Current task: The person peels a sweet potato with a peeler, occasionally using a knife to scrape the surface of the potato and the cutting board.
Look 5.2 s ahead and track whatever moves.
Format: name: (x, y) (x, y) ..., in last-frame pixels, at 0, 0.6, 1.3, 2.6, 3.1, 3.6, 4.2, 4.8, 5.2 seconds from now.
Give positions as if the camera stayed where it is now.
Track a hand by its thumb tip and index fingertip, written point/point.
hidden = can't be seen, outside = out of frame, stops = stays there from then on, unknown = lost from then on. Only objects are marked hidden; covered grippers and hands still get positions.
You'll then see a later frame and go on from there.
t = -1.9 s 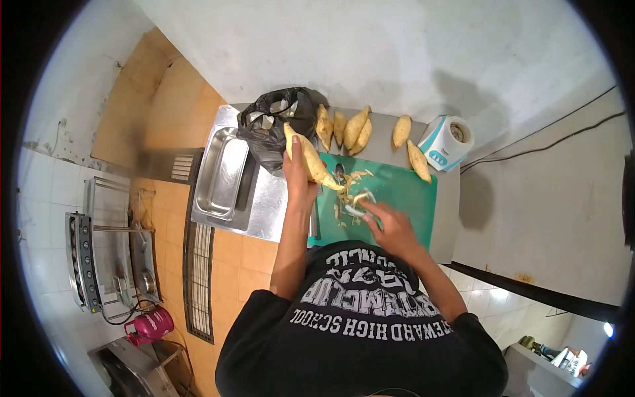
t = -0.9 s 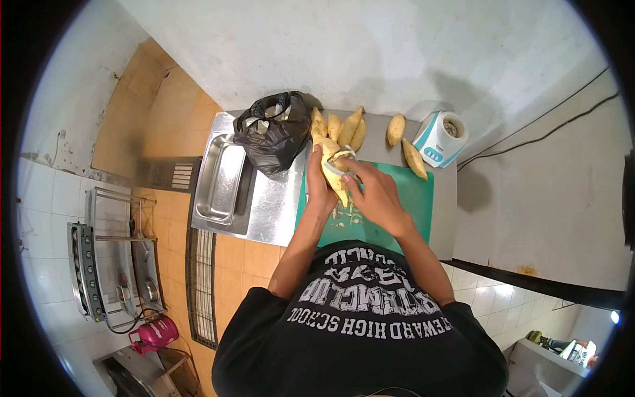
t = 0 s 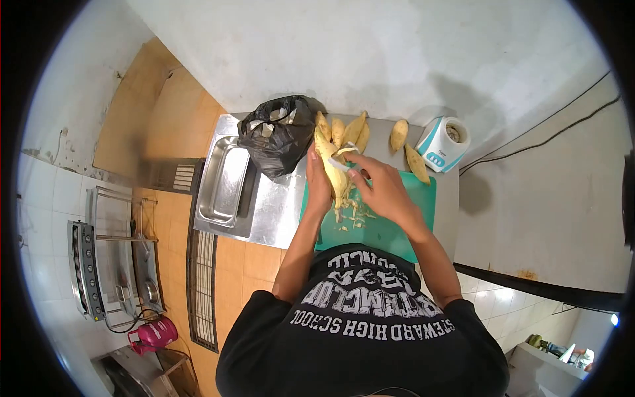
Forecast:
large yellow sweet potato: (332, 167) (313, 156) (316, 155) (332, 182) (344, 202) (328, 205) (325, 213) (341, 213) (341, 214)
white Y-shaped peeler: (347, 164) (345, 203) (344, 195) (390, 202) (392, 197) (360, 176) stops
small dark-handled knife: (341, 180) (341, 180) (341, 180) (341, 180) (341, 180) (352, 186) (364, 194) (386, 193) (384, 195)
left hand: (312, 148)/(322, 133) (290, 143)/(298, 130) (296, 142)/(306, 130) (337, 161)/(339, 160) (354, 194)/(358, 186) (336, 203)/(340, 190) (335, 214)/(339, 201) (351, 218)/(346, 204) (351, 221)/(344, 203)
right hand: (354, 170)/(350, 153) (352, 208)/(348, 194) (351, 200)/(347, 187) (384, 206)/(380, 203) (386, 195)/(377, 195) (361, 174)/(354, 172) (374, 181)/(376, 175) (393, 206)/(389, 196) (391, 206)/(384, 194)

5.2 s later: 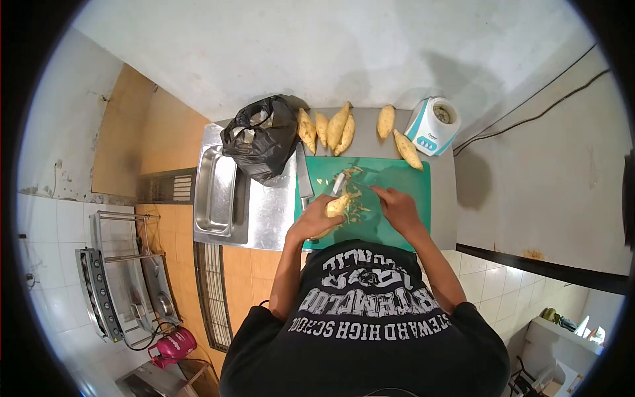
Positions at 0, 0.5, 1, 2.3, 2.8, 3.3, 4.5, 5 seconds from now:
small dark-handled knife: (372, 190) (375, 184) (375, 181) (376, 181) (378, 182) (378, 185) (365, 167) (382, 142)
left hand: (343, 218)/(334, 200) (337, 209)/(341, 196) (335, 206)/(343, 190) (333, 209)/(341, 190) (336, 209)/(345, 191) (338, 208)/(346, 188) (334, 209)/(353, 192) (325, 212)/(343, 193)
right hand: (383, 198)/(374, 187) (385, 190)/(377, 180) (383, 187)/(376, 178) (380, 187)/(376, 180) (385, 189)/(382, 182) (383, 192)/(379, 186) (361, 162)/(362, 159) (376, 149)/(374, 148)

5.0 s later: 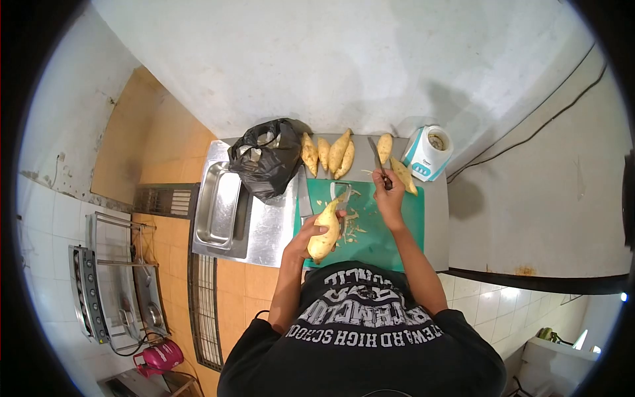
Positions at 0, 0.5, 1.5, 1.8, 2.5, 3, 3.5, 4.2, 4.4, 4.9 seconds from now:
large yellow sweet potato: (324, 231) (324, 224) (345, 213) (316, 211) (325, 197) (319, 194) (321, 190) (312, 186) (302, 184) (310, 185)
white Y-shaped peeler: (338, 193) (338, 193) (378, 173) (379, 187) (350, 191) (329, 197) (322, 200) (312, 194) (313, 211) (317, 202)
small dark-handled knife: (380, 166) (362, 203) stops
left hand: (326, 228)/(342, 212) (333, 231)/(331, 207) (352, 221)/(348, 195) (305, 188)/(311, 179) (308, 181)/(325, 174) (299, 182)/(322, 174) (303, 185)/(309, 170) (295, 182)/(301, 167) (287, 182)/(293, 169) (299, 183)/(301, 171)
right hand: (374, 172)/(372, 172) (364, 214)/(366, 201) (379, 176)/(385, 165) (382, 177)/(377, 168) (359, 193)/(351, 176) (341, 199)/(338, 178) (335, 208)/(333, 188) (328, 197)/(326, 181) (328, 213)/(326, 196) (331, 207)/(329, 191)

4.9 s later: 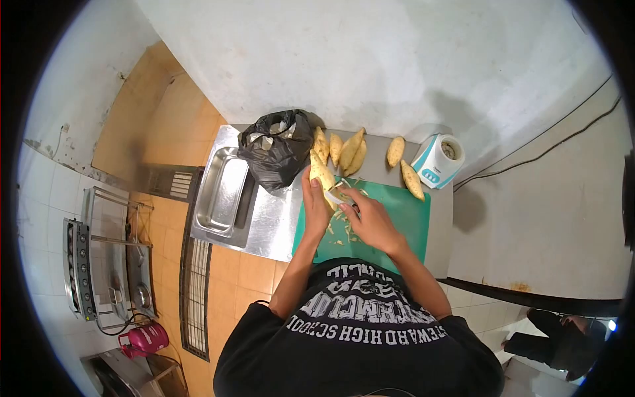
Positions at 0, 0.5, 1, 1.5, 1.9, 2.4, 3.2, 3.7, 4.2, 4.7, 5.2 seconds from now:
white Y-shaped peeler: (341, 197) (348, 184) (346, 212) (342, 215) (338, 186) (343, 201) (345, 196) (344, 201) (344, 214) (344, 191) (338, 200)
left hand: (312, 176)/(314, 164) (307, 175)/(323, 168) (297, 176)/(309, 168) (296, 177)/(308, 167) (307, 175)/(318, 164) (295, 174)/(310, 166) (301, 172)/(313, 161) (312, 179)/(325, 169) (296, 178)/(315, 172) (304, 175)/(322, 168) (301, 175)/(319, 170)
right hand: (343, 204)/(343, 188) (351, 192)/(351, 174) (349, 222)/(348, 206) (344, 222)/(343, 207) (340, 194)/(340, 176) (346, 209)/(345, 192) (347, 204)/(346, 184) (345, 210)/(345, 192) (346, 222)/(345, 205) (345, 199)/(344, 181) (339, 207)/(338, 190)

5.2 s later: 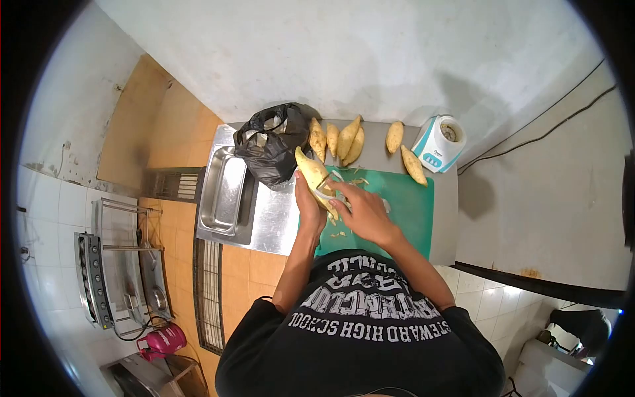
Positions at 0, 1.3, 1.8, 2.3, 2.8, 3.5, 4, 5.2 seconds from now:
large yellow sweet potato: (316, 179) (311, 178) (317, 178) (300, 177) (308, 177) stops
white Y-shaped peeler: (332, 193) (344, 202) (334, 191) (347, 208) (329, 198) (340, 201) (343, 211) (328, 197)
left hand: (295, 170)/(313, 163) (288, 168)/(308, 160) (297, 170)/(314, 161) (272, 168)/(292, 156) (284, 167)/(306, 162) (280, 168)/(300, 163) stops
right hand: (334, 200)/(332, 182) (346, 207)/(344, 190) (336, 199)/(336, 182) (350, 215)/(348, 198) (332, 208)/(331, 189) (344, 208)/(344, 193) (345, 218)/(341, 199) (330, 207)/(327, 185)

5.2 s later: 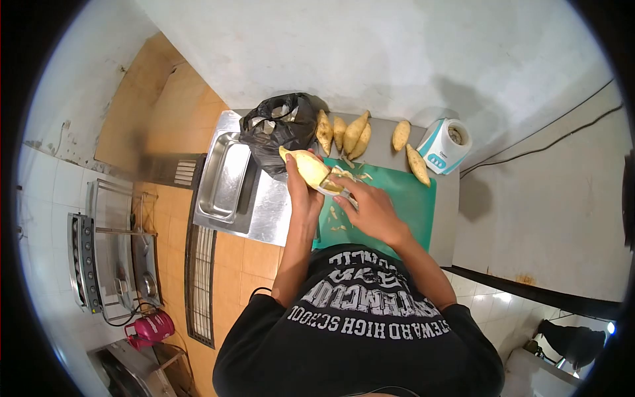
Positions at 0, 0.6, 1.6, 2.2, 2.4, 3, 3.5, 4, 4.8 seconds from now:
large yellow sweet potato: (312, 170) (318, 170) (320, 169) (314, 171) (322, 171) (322, 172) (318, 175) (335, 178) (322, 169)
white Y-shaped peeler: (336, 188) (344, 185) (347, 186) (365, 207) (348, 191) (349, 191) (362, 195) (341, 176) (347, 196)
left hand: (284, 154)/(307, 149) (294, 152)/(311, 147) (293, 154)/(314, 149) (285, 157)/(308, 151) (297, 155)/(318, 151) (296, 154)/(316, 150) (289, 159)/(314, 154) (314, 155)/(333, 153) (304, 153)/(318, 151)
right hand: (338, 198)/(336, 176) (347, 193)/(345, 172) (350, 195)/(349, 175) (368, 214)/(367, 195) (351, 201)/(348, 180) (354, 201)/(352, 181) (366, 202)/(363, 185) (346, 185)/(345, 167) (350, 203)/(348, 186)

